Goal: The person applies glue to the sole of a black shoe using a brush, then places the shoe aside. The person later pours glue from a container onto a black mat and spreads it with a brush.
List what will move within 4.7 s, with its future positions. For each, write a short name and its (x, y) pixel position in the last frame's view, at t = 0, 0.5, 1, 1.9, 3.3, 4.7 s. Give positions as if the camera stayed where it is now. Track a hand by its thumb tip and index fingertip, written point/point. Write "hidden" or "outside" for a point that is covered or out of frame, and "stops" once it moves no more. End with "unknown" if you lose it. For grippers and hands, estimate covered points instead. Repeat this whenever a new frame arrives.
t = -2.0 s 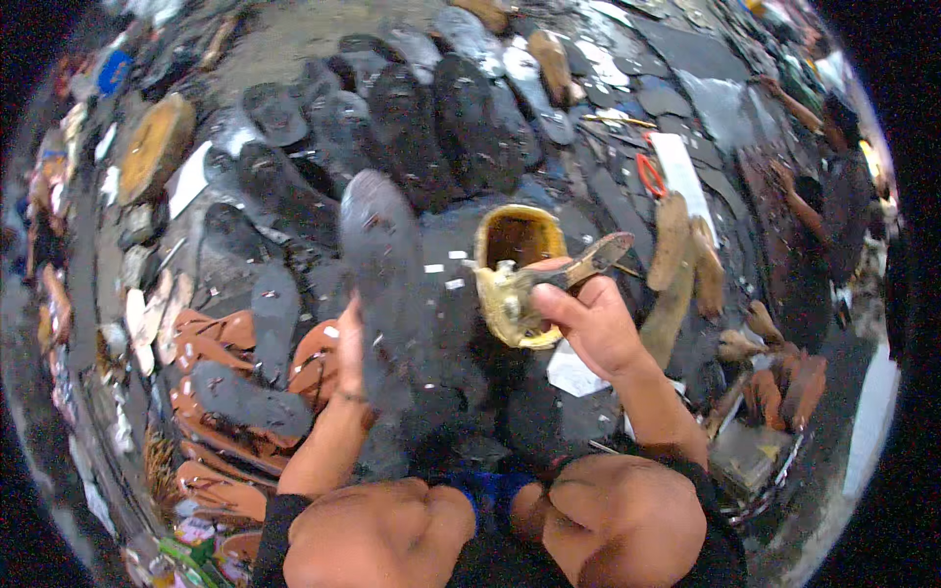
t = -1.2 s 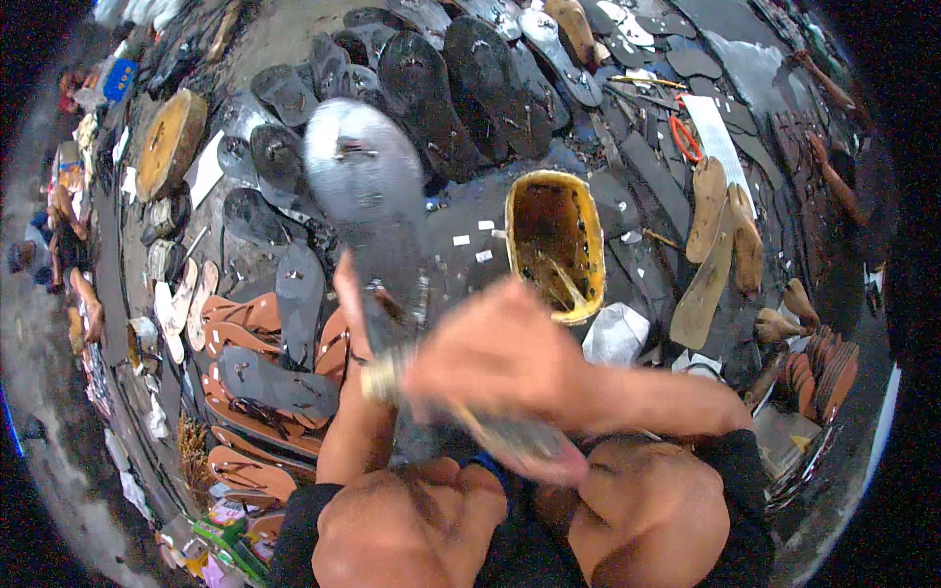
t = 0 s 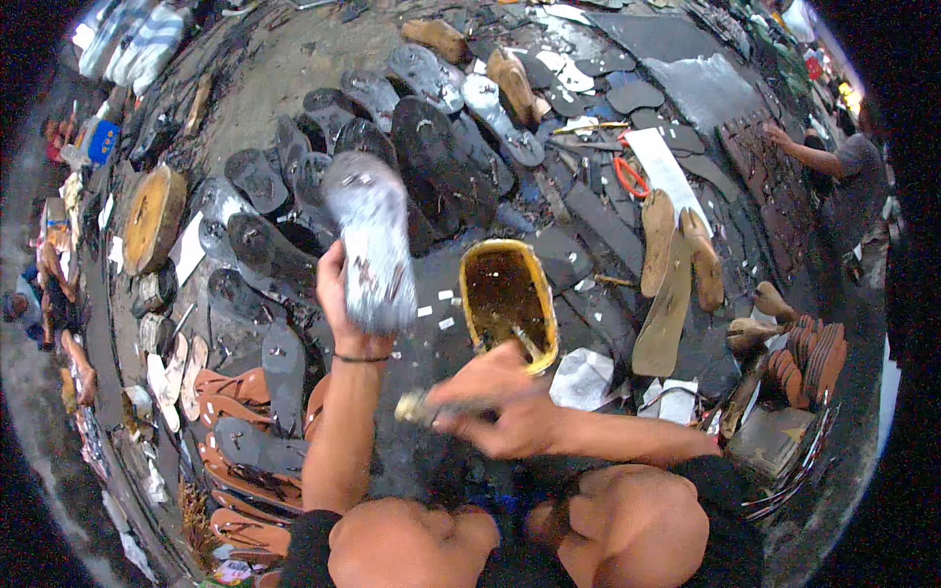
wooden-handled glue brush: (459, 407) (605, 323) (546, 294) (491, 301) (425, 429) (423, 393)
brown flip-flop with black sole: (370, 243) (496, 134) (488, 152) stops
brown flip-flop with black sole: (282, 375) (282, 375) (268, 369) (412, 393) (360, 392) (303, 318)
left hand: (338, 245)/(368, 232) (505, 193)/(501, 185) (286, 401)/(265, 394) (403, 338)/(426, 326) (300, 361)/(321, 337) (286, 343)/(313, 323)
right hand: (448, 425)/(439, 408) (579, 333)/(579, 319) (518, 313)/(532, 303) (457, 323)/(457, 292) (416, 443)/(399, 429) (391, 427)/(372, 403)

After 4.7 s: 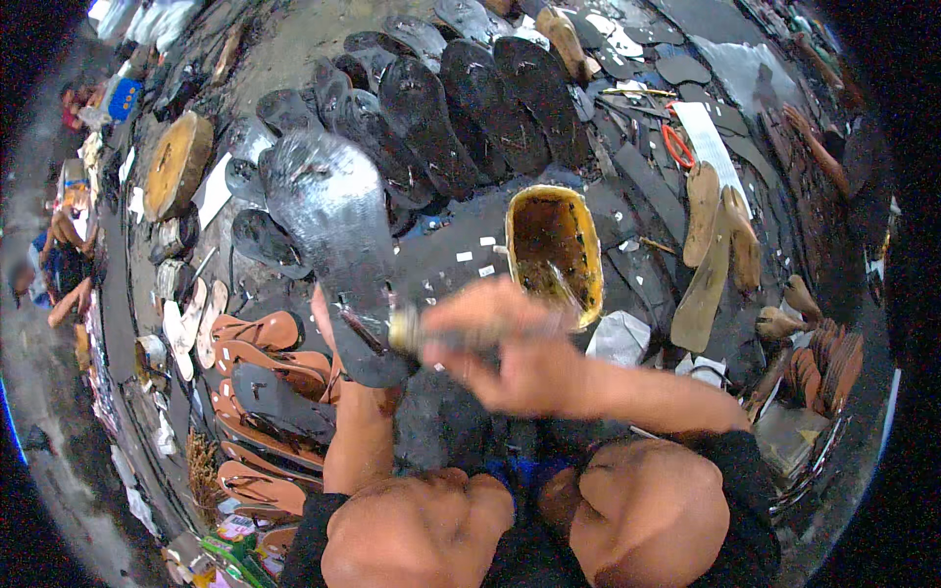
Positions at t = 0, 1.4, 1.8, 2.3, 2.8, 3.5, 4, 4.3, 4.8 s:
wooden-handled glue brush: (473, 332) (462, 392) (552, 302) (583, 233) (603, 285) (456, 363) (518, 190) (486, 355) (620, 352)
brown flip-flop with black sole: (338, 250) (362, 228) (295, 87) (307, 93) stops
brown flip-flop with black sole: (329, 374) (329, 374) (329, 374) (391, 342) (429, 332) (418, 316) (414, 337) (385, 359) (398, 368)
left hand: (316, 280)/(347, 258) (330, 233)/(353, 213) (275, 139)/(295, 129) (410, 370)/(402, 351) (427, 286)/(448, 269) (367, 301)/(419, 265) (342, 308)/(395, 260) (332, 331)/(365, 313) (368, 372)/(407, 365)
right hand: (434, 371)/(416, 340) (452, 413)/(441, 398) (526, 325)/(524, 313) (568, 246)/(578, 237) (573, 304)/(567, 280) (437, 373)/(419, 342) (470, 236)/(464, 207) (480, 383)/(472, 359) (619, 375)/(623, 364)

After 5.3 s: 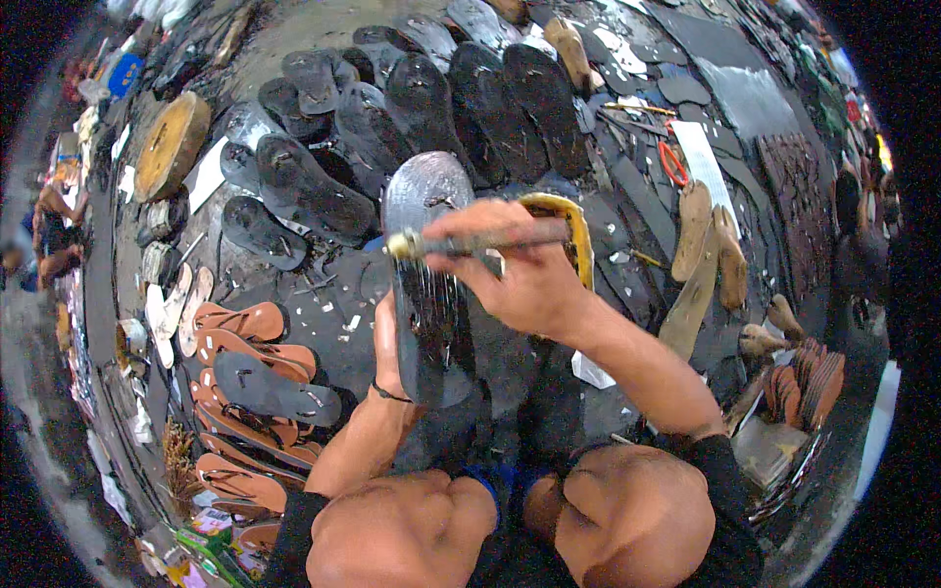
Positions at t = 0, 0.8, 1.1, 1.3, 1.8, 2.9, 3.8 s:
wooden-handled glue brush: (473, 240) (456, 378) (446, 480) (466, 324) (532, 166) (565, 283) (611, 306)
brown flip-flop with black sole: (431, 279) (420, 233) (420, 256) (451, 262) (390, 266) (279, 90) (279, 90)
brown flip-flop with black sole: (275, 391) (275, 391) (275, 391) (275, 391) (275, 391) (275, 391) (359, 365)
left hand: (390, 270)/(428, 269) (386, 252)/(409, 230) (388, 262)/(419, 240) (404, 254)/(432, 236) (367, 273)/(391, 253) (264, 168)/(273, 160) (368, 385)/(346, 377)
right hand: (436, 272)/(434, 241) (435, 347)/(407, 327) (436, 452)/(401, 444) (441, 328)/(407, 287) (489, 186)/(492, 174) (542, 289)/(543, 275) (595, 326)/(612, 323)

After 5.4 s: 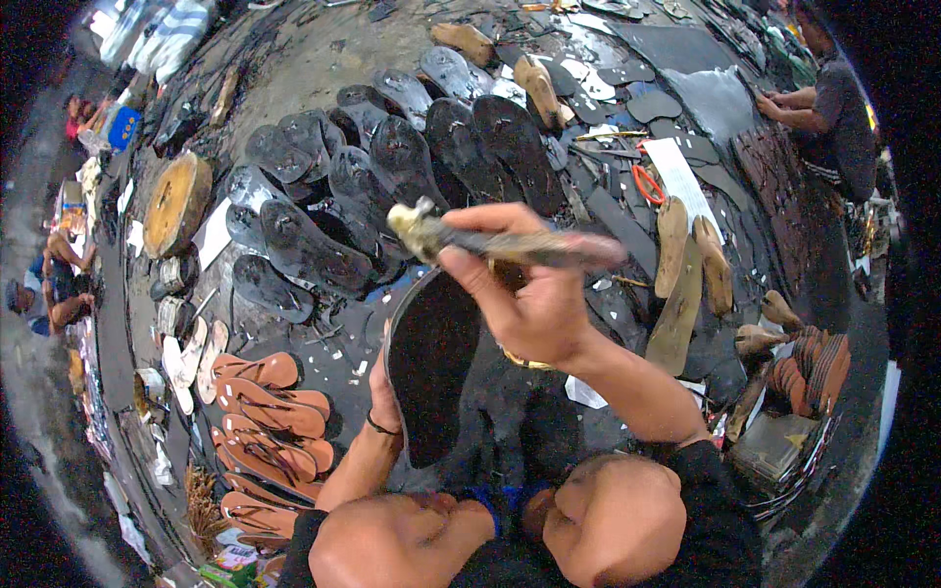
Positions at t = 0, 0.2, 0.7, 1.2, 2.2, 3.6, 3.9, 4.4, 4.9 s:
wooden-handled glue brush: (503, 243) (479, 259) (436, 262) (435, 377) (431, 284) (444, 283) (509, 232) (564, 304) (556, 278)
brown flip-flop with black sole: (431, 360) (424, 355) (425, 365) (363, 350) (409, 307) (390, 310) (383, 285) (335, 106) (342, 122)
left hand: (376, 325)/(426, 294) (376, 326)/(417, 296) (371, 335)/(404, 301) (319, 332)/(354, 299) (375, 311)/(405, 304) (367, 316)/(396, 302) (352, 291)/(376, 279) (307, 151)/(319, 146) (291, 389)/(277, 392)
right hand: (460, 260)/(461, 236) (454, 272)/(457, 246) (422, 297)/(419, 271) (424, 383)/(412, 364) (412, 324)/(408, 299) (439, 312)/(436, 292) (484, 252)/(485, 241) (544, 317)/(545, 305) (552, 285)/(557, 274)

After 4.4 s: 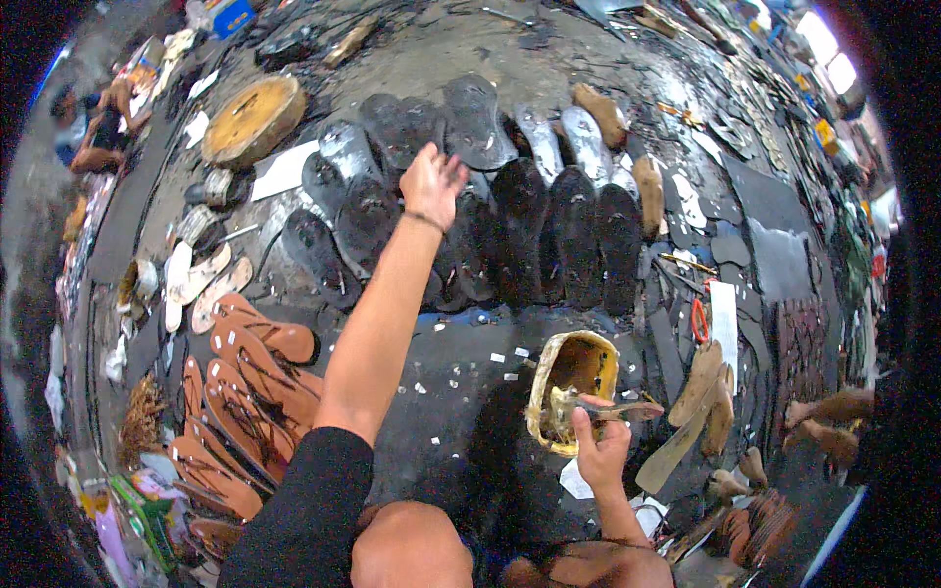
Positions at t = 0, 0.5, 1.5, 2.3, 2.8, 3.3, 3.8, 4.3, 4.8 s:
wooden-handled glue brush: (603, 409) (601, 381) (501, 411) (580, 342) (614, 385) (623, 461) (515, 424) (496, 460) (507, 483)
brown flip-flop with black sole: hidden (265, 366) (457, 401) (446, 408) (382, 428) (389, 406) (461, 348) (459, 329) (480, 335)
left hand: (432, 151)/(442, 152) (299, 373)/(280, 366) (433, 356)/(464, 352) (405, 379)/(440, 368) (351, 394)/(384, 387) (368, 407)/(401, 407) (421, 348)/(468, 348) (438, 343)/(474, 345) (448, 344)/(474, 346)
right hand: (581, 413)/(585, 402) (597, 386)/(603, 378) (497, 402)/(490, 379) (566, 346)/(569, 326) (561, 403)/(565, 389) (600, 472)/(596, 459) (499, 445)/(495, 421) (495, 449)/(481, 420) (491, 466)/(482, 438)

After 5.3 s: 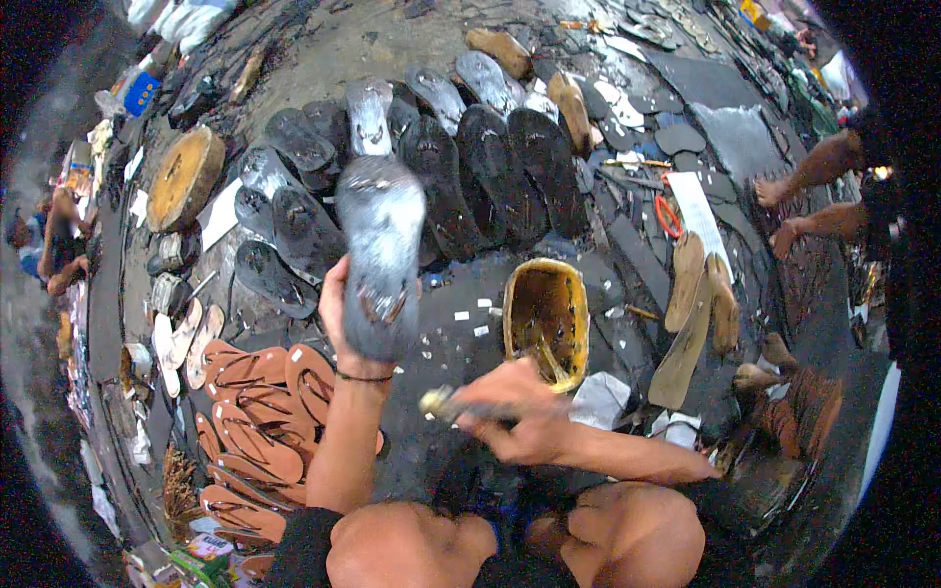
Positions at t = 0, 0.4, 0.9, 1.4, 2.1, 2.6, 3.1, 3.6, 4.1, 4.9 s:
wooden-handled glue brush: (482, 409) (592, 352) (547, 317) (567, 395) (503, 269) (534, 252) (481, 400) (596, 416) (490, 315) (448, 500)
brown flip-flop with black sole: (379, 257) (464, 75) (474, 85) stops
brown flip-flop with black sole: (313, 385) (313, 385) (346, 404) (410, 407) (452, 392) (444, 401) (388, 396) (384, 413) (446, 335) (427, 306)
left hand: (348, 261)/(383, 247) (420, 97)/(438, 92) (380, 435)/(329, 412) (428, 429)/(407, 397) (393, 349)/(425, 332) (392, 361)/(438, 330) (339, 359)/(370, 340) (349, 420)/(381, 411) (401, 328)/(439, 320) (393, 312)/(432, 303)
right hand: (473, 416)/(467, 399) (559, 361)/(564, 345) (538, 330)/(547, 317) (560, 418)/(563, 406) (487, 312)/(482, 289) (494, 282)/(497, 262) (476, 411)/(468, 393) (590, 417)/(594, 406) (453, 365)/(450, 335) (448, 471)/(424, 460)

